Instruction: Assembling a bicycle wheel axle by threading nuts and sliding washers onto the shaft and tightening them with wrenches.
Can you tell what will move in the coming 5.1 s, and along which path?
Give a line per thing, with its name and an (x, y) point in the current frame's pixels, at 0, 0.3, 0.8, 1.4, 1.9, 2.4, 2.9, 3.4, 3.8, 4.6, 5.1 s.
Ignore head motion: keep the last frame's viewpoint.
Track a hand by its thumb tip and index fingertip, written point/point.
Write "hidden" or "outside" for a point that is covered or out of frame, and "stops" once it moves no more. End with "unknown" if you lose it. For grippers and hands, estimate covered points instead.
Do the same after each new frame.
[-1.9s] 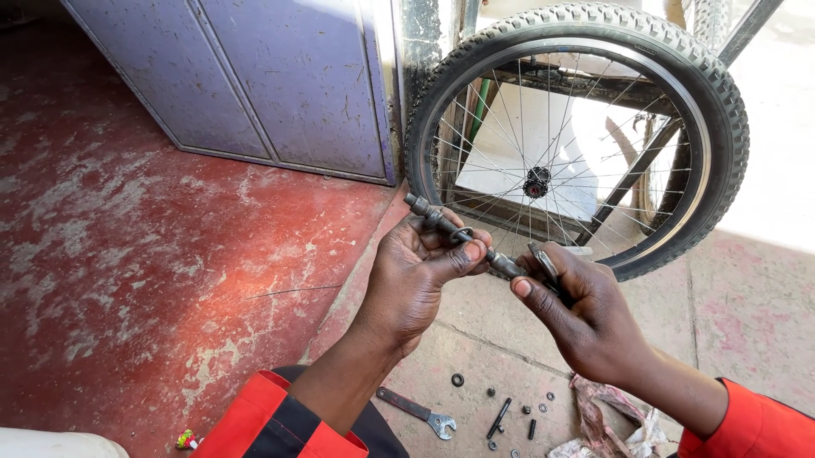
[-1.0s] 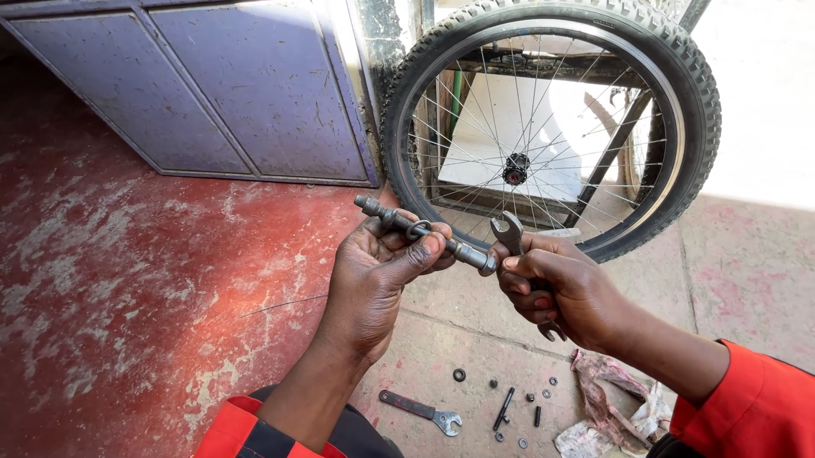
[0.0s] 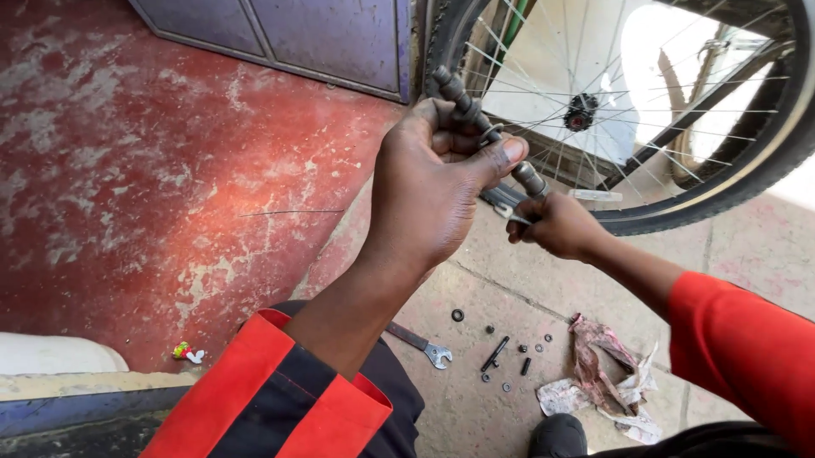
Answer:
steel bicycle axle with nuts and washers: (490, 134) (447, 112) (422, 111) (425, 97) (405, 80) (428, 85) (446, 91) (454, 101) (455, 120) (459, 133) (544, 169)
silver double open-ended wrench: (522, 214) (452, 280) (434, 302) (412, 327) (542, 139) (665, 357) (705, 370) (700, 371) (672, 359) (604, 320) (669, 261)
flat cone wrench with red handle: (415, 341) (415, 341) (415, 341) (446, 275) (509, 142) (557, 223) (579, 228) (572, 236) (536, 242) (463, 274) (520, 288)
left hand: (520, 143)/(486, 132) (478, 122)/(444, 109) (449, 119)/(420, 110) (446, 94)/(416, 95) (432, 63)/(401, 82) (455, 78)/(406, 92) (483, 84)/(433, 94) (491, 98)/(446, 107) (473, 103)/(498, 74) (468, 115)/(490, 142) (589, 171)/(584, 195)
right hand: (521, 235)/(514, 236) (448, 289)/(447, 288) (402, 291)/(397, 290) (402, 335)/(401, 326) (531, 149)/(494, 115) (559, 333)/(546, 298) (594, 325)/(577, 303) (574, 343)/(572, 311) (548, 336)/(541, 321) (503, 343)/(482, 316) (599, 230)/(635, 267)

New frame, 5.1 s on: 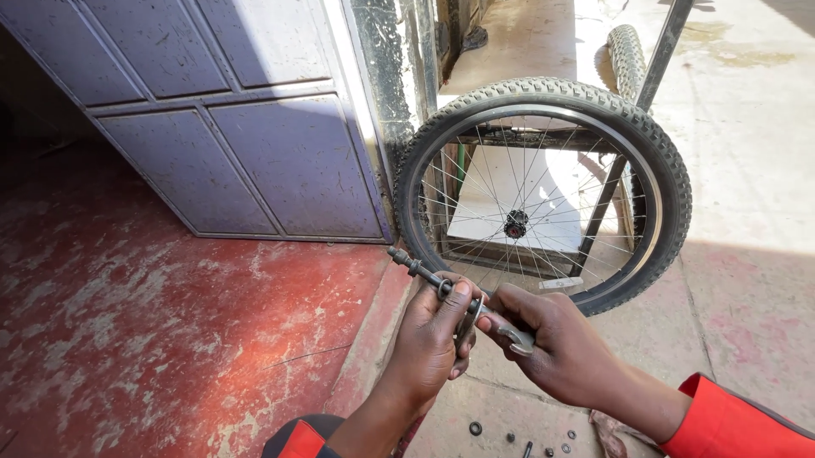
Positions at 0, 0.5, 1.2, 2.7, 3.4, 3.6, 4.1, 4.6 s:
steel bicycle axle with nuts and washers: (443, 288) (442, 291) (435, 287) (473, 313) (441, 295) (443, 297) (443, 301) (429, 293)
silver double open-ended wrench: (530, 328) (538, 321) (555, 285) (547, 318) (522, 304) (515, 302) (506, 302) (493, 305)
flat cone wrench with red handle: (448, 369) (447, 370) (433, 370) (487, 369) (448, 377) (455, 381) (475, 377) (471, 375)
left hand: (467, 283)/(474, 297) (463, 286)/(478, 300) (454, 282)/(471, 295) (503, 316)/(509, 330) (448, 276)/(464, 290) (454, 280)/(474, 297) (450, 283)/(475, 297) (443, 278)/(462, 290)
right hand: (481, 318)/(516, 337) (482, 334)/(507, 332) (537, 305)/(508, 298) (520, 360)/(529, 355) (520, 309)/(515, 329) (515, 306)/(508, 324) (507, 305)/(518, 328) (491, 314)/(469, 331)

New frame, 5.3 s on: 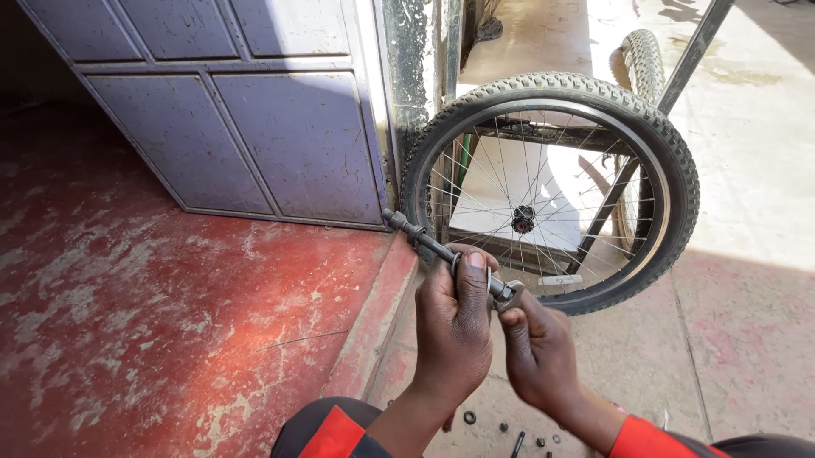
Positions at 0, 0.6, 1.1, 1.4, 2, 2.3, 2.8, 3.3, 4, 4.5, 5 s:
steel bicycle axle with nuts and washers: (448, 256) (466, 268) (481, 279) (482, 281) (478, 292) (457, 308) (443, 304) (426, 296) (410, 319) (393, 314) (390, 326)
silver double open-ended wrench: (514, 305) (554, 297) (572, 317) (575, 325) (558, 353) (534, 372) (516, 371) (543, 316) (510, 341) (485, 352) (462, 371)
flat cone wrench with red handle: (465, 356) (472, 364) (497, 342) (504, 326) (494, 342) (474, 354) (464, 343) (443, 334) (427, 369) (411, 359) (400, 379)
left hand: (471, 255)/(493, 273) (487, 266)/(508, 285) (512, 272)/(519, 292) (497, 265)/(503, 304) (498, 273)/(493, 313) (491, 294)/(465, 330) (478, 294)/(454, 325) (461, 291)/(437, 313) (455, 314)/(424, 340) (437, 307)/(410, 338) (435, 325)/(408, 353)
right hand: (510, 312)/(511, 333) (506, 312)/(539, 326) (525, 317)/(553, 325) (522, 323)/(551, 325) (511, 346)/(546, 346) (496, 365)/(529, 357) (475, 360)/(520, 364) (519, 353)/(505, 306) (505, 338)/(503, 329) (463, 378)/(473, 371) (443, 396)/(441, 402)

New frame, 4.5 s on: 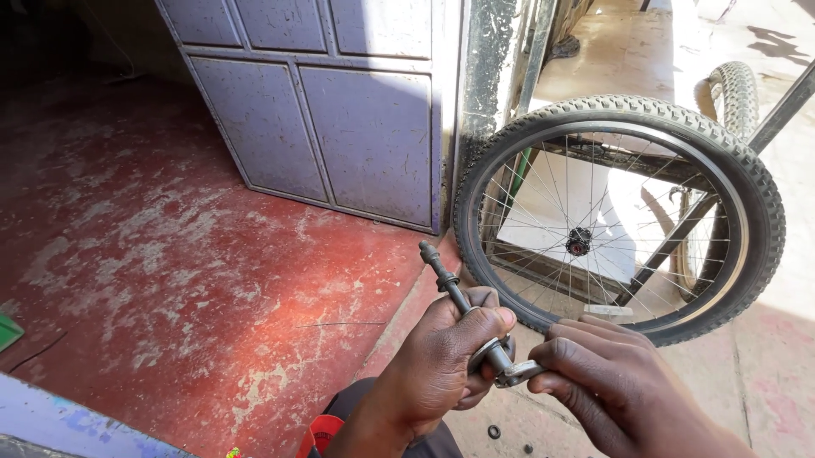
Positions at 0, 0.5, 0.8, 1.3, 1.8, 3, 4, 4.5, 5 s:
steel bicycle axle with nuts and washers: (466, 313) (463, 323) (479, 340) (496, 348) (489, 350) (495, 349) (491, 367) (488, 364) (482, 354)
silver double open-ended wrench: (558, 364) (532, 378) (553, 401) (596, 457) outside outside (596, 425) (566, 423) (547, 416)
flat cone wrench with red handle: (479, 359) (468, 375) (488, 395) (507, 399) (506, 400) (498, 403) (497, 413) (493, 408) (485, 395)
left hand: (510, 314)/(480, 338) (507, 330)/(478, 352) (523, 346)/(512, 398) (539, 342)/(514, 384) (491, 333)/(512, 374) (502, 337)/(530, 364) (501, 339)/(510, 387) (499, 336)/(506, 385) (494, 326)/(498, 375)
right hand: (536, 384)/(540, 381) (515, 397)/(505, 405) (542, 415)/(544, 414) (526, 403)/(575, 436) (525, 399)/(553, 422) (528, 398)/(581, 432) (597, 449)/(578, 447) (563, 447)/(545, 436) (533, 439)/(541, 457)

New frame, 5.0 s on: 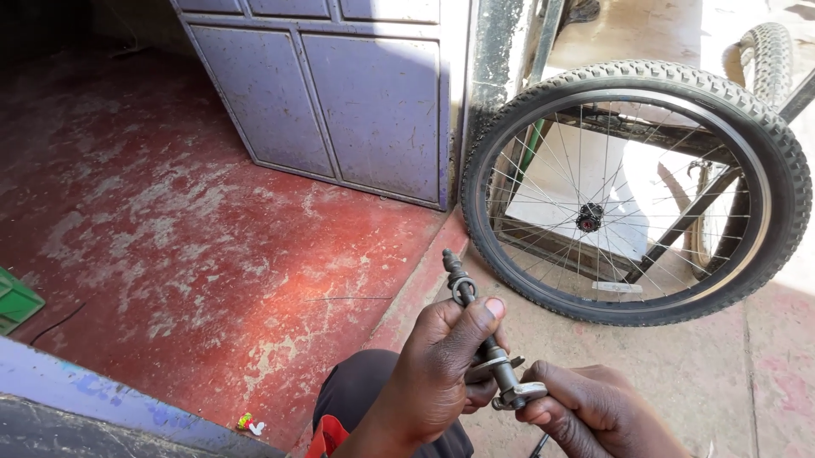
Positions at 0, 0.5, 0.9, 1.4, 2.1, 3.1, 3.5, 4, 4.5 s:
steel bicycle axle with nuts and washers: (481, 328) (479, 323) (477, 319) (479, 319) (479, 327) (502, 352) (513, 354) stops
silver double open-ended wrench: (546, 391) (537, 384) (531, 378) (527, 383) (568, 391) (607, 424) (606, 430) (605, 426) (599, 433)
flat cone wrench with red handle: (484, 369) (485, 365) (481, 361) (481, 360) (483, 369) (499, 398) (506, 398) (505, 397) (511, 407)
left hand: (494, 301)/(497, 350) (495, 298)/(498, 349) (491, 294)/(490, 351) (494, 298)/(486, 349) (497, 301)/(487, 357) (526, 331)/(493, 384) (534, 333)/(520, 389) (532, 328)/(507, 382) (537, 340)/(522, 395)
right hand: (531, 413)/(538, 430) (523, 404)/(530, 428) (512, 393)/(495, 423) (517, 396)/(522, 444) (568, 412)/(560, 393) (578, 450)/(613, 439) (580, 447)/(637, 440) (569, 455)/(624, 437) outside/(613, 440)

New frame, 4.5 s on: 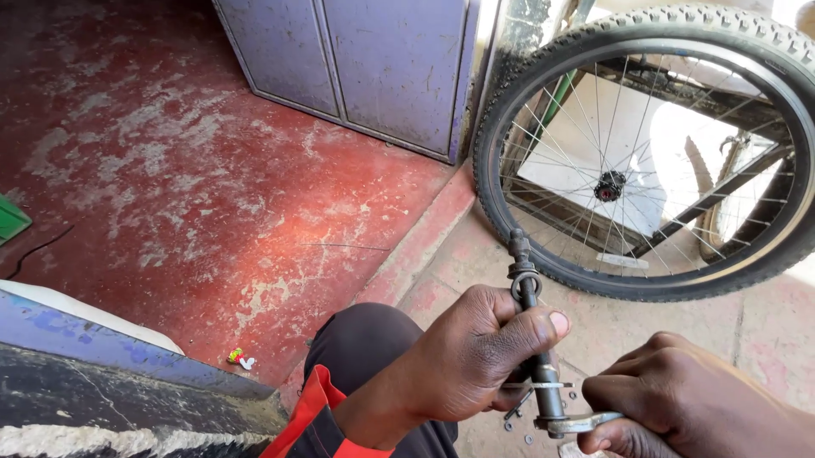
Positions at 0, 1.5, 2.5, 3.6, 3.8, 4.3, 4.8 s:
steel bicycle axle with nuts and washers: (536, 333) (581, 381) (550, 305) (576, 386) (572, 380) (581, 378) (579, 315)
silver double open-ended wrench: (611, 416) (658, 416) (636, 444) (626, 361) (624, 368) (632, 356) outside
flat cone wrench with red handle: (527, 385) (588, 428) (566, 342) (462, 322) (462, 321) (470, 319) (473, 305)
left hand: (566, 318)/(540, 374) (602, 373)/(558, 396) (573, 301)/(550, 334) (593, 396)/(553, 390) (590, 388)/(550, 386) (597, 382)/(558, 391) (593, 326)/(551, 345)
right hand: (587, 441)/(623, 423) (665, 420)/(646, 420) (648, 453)/(624, 427) (621, 339)/(635, 380) (620, 341)/(636, 381) (626, 339)/(635, 368) outside

